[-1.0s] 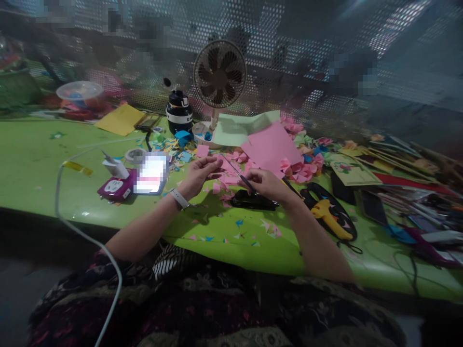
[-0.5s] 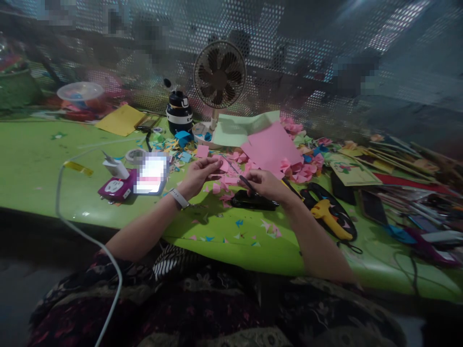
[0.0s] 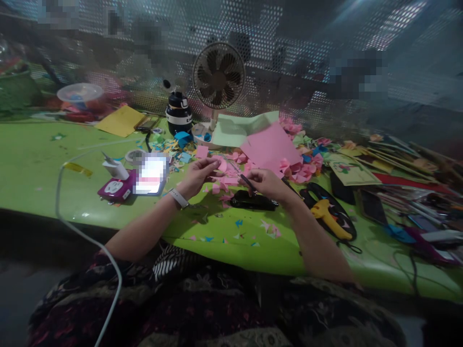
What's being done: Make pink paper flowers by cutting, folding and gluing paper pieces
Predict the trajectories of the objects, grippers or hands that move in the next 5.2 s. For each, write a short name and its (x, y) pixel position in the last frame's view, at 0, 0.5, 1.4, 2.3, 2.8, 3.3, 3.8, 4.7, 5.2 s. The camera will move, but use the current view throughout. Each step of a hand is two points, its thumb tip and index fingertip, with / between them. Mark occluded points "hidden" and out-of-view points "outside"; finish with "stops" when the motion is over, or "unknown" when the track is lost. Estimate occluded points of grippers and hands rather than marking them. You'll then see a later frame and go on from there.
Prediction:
dark-handled scissors: (242, 176) (252, 171) hidden hidden hidden hidden hidden hidden hidden
small pink paper piece: (221, 164) (221, 165) (225, 168) (222, 169) (223, 170) (223, 172) (226, 172) (228, 166) (227, 167)
left hand: (222, 162)/(219, 164) (217, 159)/(219, 162) (227, 170)/(219, 164) (216, 160)/(213, 160) (217, 166)/(213, 169) (223, 169)/(225, 175) (226, 171)/(226, 172) (223, 166)/(221, 168) (226, 169)/(223, 170)
right hand: (236, 182)/(246, 186) (252, 176)/(256, 178) (232, 171)/(234, 175) (228, 180)/(232, 181) (230, 174)/(227, 174) (230, 176)/(224, 179) (227, 176)/(228, 173) (231, 166)/(234, 166) (234, 168)/(231, 166)

